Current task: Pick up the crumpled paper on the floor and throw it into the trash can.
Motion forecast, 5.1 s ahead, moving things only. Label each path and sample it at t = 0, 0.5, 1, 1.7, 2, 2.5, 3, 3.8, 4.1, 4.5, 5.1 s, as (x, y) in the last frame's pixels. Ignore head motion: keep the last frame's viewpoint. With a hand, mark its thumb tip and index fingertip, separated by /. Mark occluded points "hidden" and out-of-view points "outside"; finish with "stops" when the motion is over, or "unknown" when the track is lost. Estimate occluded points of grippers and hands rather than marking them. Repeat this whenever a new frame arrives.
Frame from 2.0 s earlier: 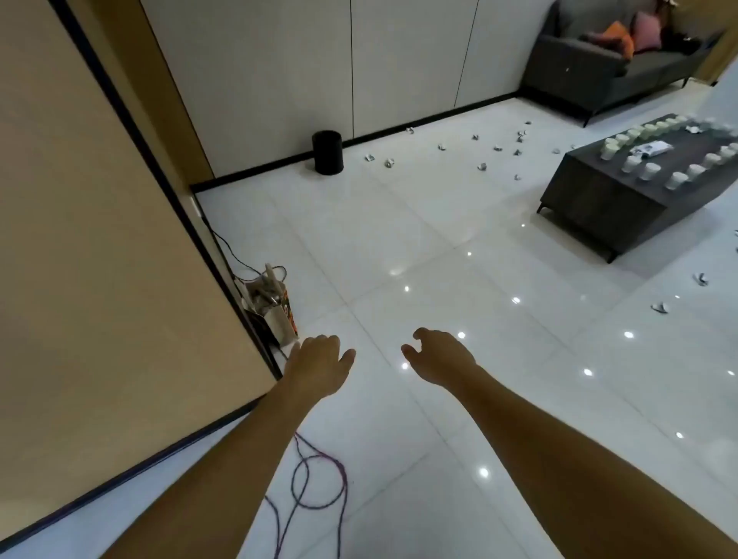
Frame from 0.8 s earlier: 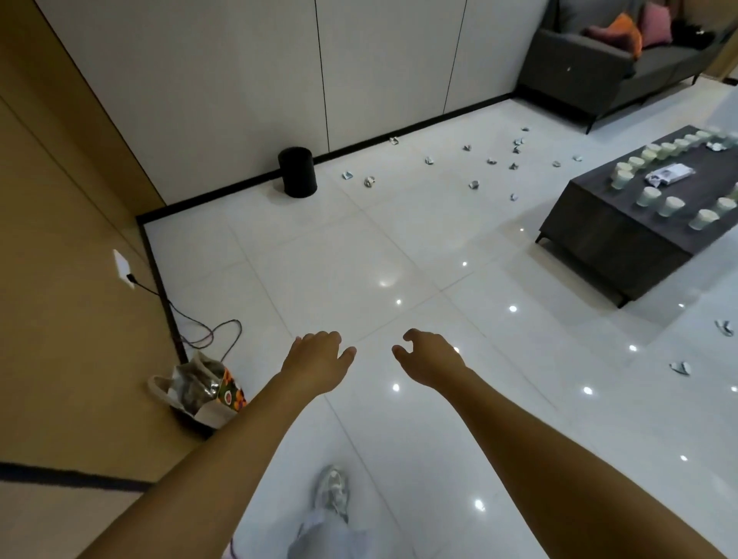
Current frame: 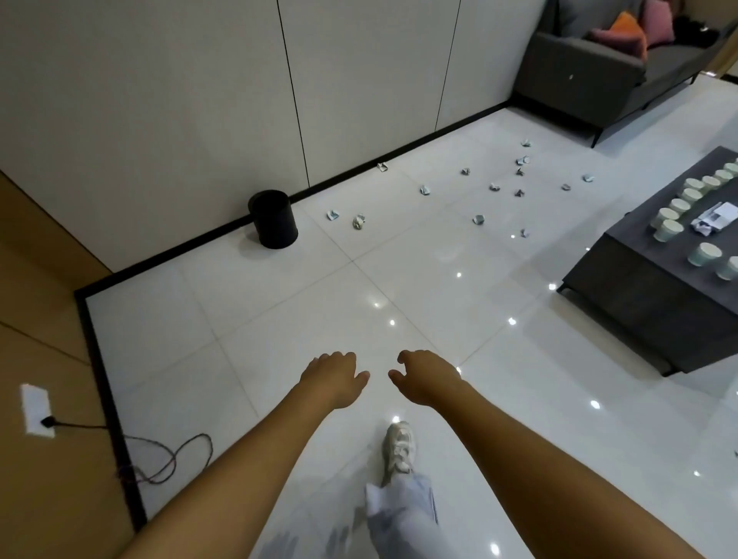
crumpled blue and white paper cup: (332, 216) (332, 216) (332, 216) (332, 216) (332, 216) (332, 216) (332, 216) (331, 216) (327, 202) (331, 198) (337, 211)
left hand: (367, 368)/(350, 359) (373, 229)/(360, 233) (341, 162)/(333, 169) (329, 119)/(322, 126) (324, 112)/(317, 120) (311, 118)/(307, 124) (317, 167)/(315, 171) (323, 204)/(321, 205) (327, 195)/(324, 196) (335, 193)/(331, 191) (337, 209)/(339, 204)
right hand: (391, 368)/(402, 360) (399, 226)/(406, 226) (362, 159)/(368, 162) (349, 116)/(354, 121) (345, 110)/(349, 115) (328, 114)/(334, 119) (333, 168)/(337, 169) (334, 213)/(331, 209) (327, 202)/(329, 197) (329, 197)/(334, 191) (356, 222)/(357, 216)

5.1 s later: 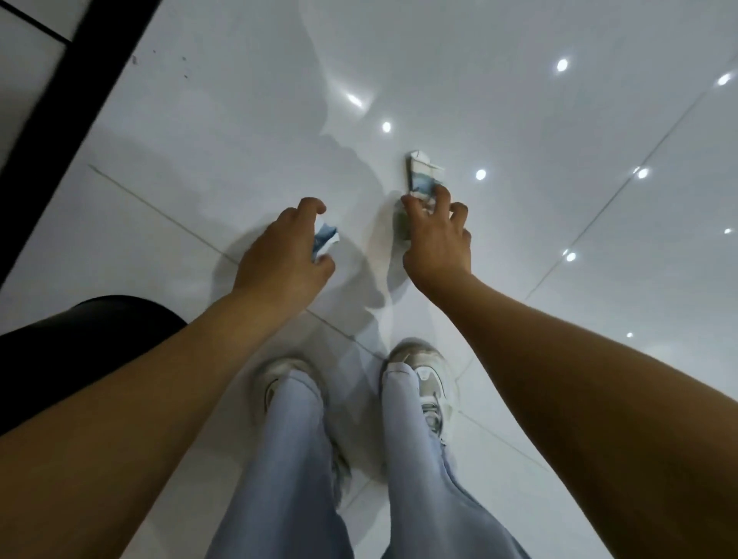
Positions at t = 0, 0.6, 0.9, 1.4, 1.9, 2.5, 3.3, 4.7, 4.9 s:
crumpled blue and white paper cup: (323, 241) (285, 271) outside outside outside hidden hidden hidden hidden
crumpled green and white paper cup: (409, 219) (387, 250) (231, 398) outside hidden hidden hidden hidden hidden
flattened blue and white paper cup: (423, 175) (423, 175) (423, 175) (423, 175) (423, 175) (423, 175) (423, 175) outside hidden
left hand: (330, 252)/(322, 206) (286, 289)/(273, 234) outside unknown
right hand: (416, 250)/(409, 199) (393, 266)/(386, 234) (235, 475)/(194, 393) unknown

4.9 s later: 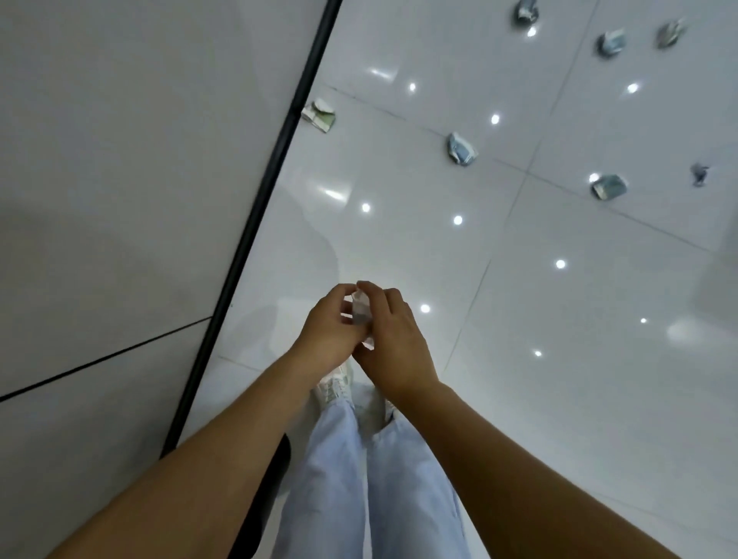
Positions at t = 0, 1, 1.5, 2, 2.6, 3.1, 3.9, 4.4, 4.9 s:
flattened blue and white paper cup: (361, 309) (321, 66) (311, 122) (307, 127) (330, 64) (263, 243) outside outside outside
crushed green and white paper cup: (319, 114) (319, 114) (319, 114) (315, 115) (351, 77) (305, 225) (296, 546) outside outside
left hand: (370, 322)/(367, 290) (319, 78)/(317, 66) (309, 128)/(309, 107) (306, 132)/(306, 116) (324, 75)/(323, 42) (254, 263)/(250, 221) outside outside outside
right hand: (355, 340)/(357, 282) (377, 93)/(378, 53) (333, 111)/(331, 86) (326, 128)/(316, 103) (368, 100)/(354, 52) (329, 257)/(308, 201) (328, 556)/(284, 513) outside outside

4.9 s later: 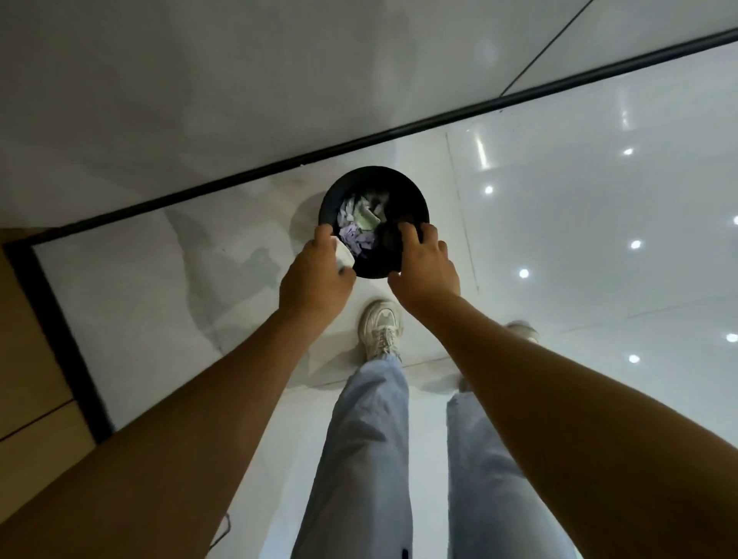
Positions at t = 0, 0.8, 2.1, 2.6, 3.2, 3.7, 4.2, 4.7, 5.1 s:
left hand: (347, 264)/(332, 230) (508, 234)/(500, 207) outside outside outside outside outside outside outside
right hand: (397, 270)/(404, 224) (534, 261)/(555, 218) outside outside outside outside outside outside outside

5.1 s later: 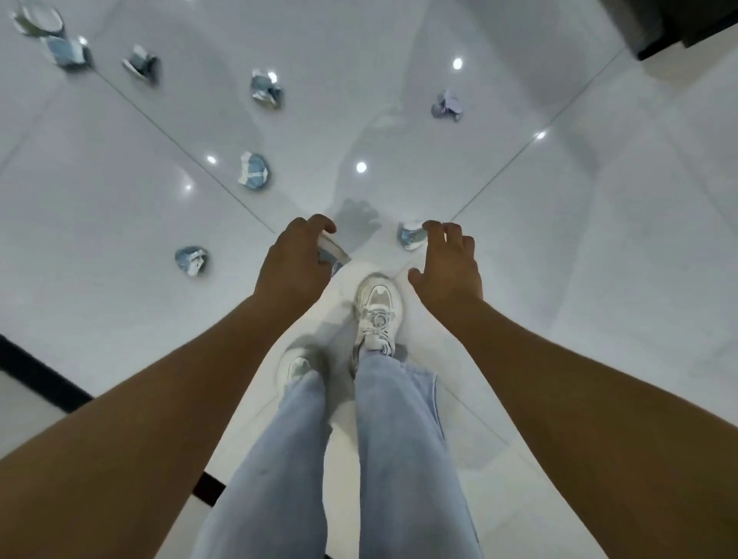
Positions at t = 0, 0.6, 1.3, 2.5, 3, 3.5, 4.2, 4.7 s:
crumpled blue and white paper cup: (332, 254) (359, 224) (417, 206) outside outside outside outside hidden
crumpled blue paper cup: (412, 235) (411, 230) (459, 225) outside outside outside outside hidden
left hand: (324, 259)/(331, 228) (355, 225)/(364, 211) (413, 196)/(439, 173) outside outside outside outside outside
right hand: (417, 267)/(427, 225) (406, 243)/(411, 220) (464, 249)/(468, 201) outside outside outside outside outside

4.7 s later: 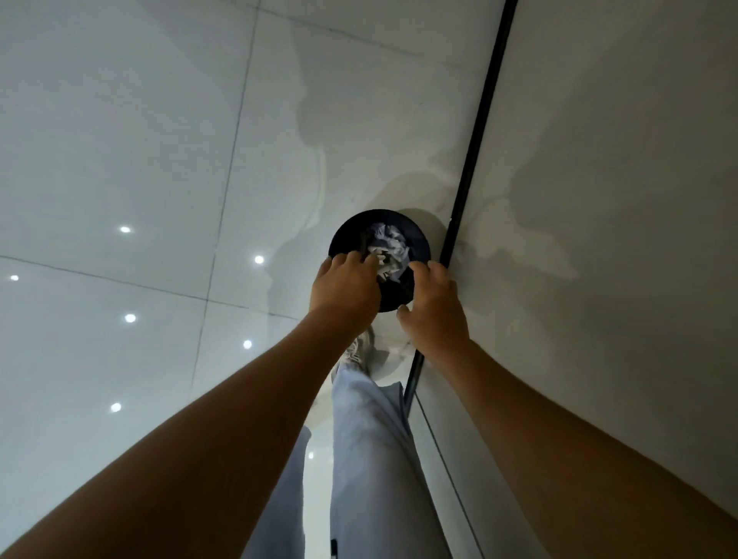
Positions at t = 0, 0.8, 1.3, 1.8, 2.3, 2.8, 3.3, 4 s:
left hand: (375, 277)/(372, 251) outside outside outside outside outside outside outside
right hand: (402, 302)/(412, 259) (74, 550)/(53, 502) outside outside outside outside outside outside

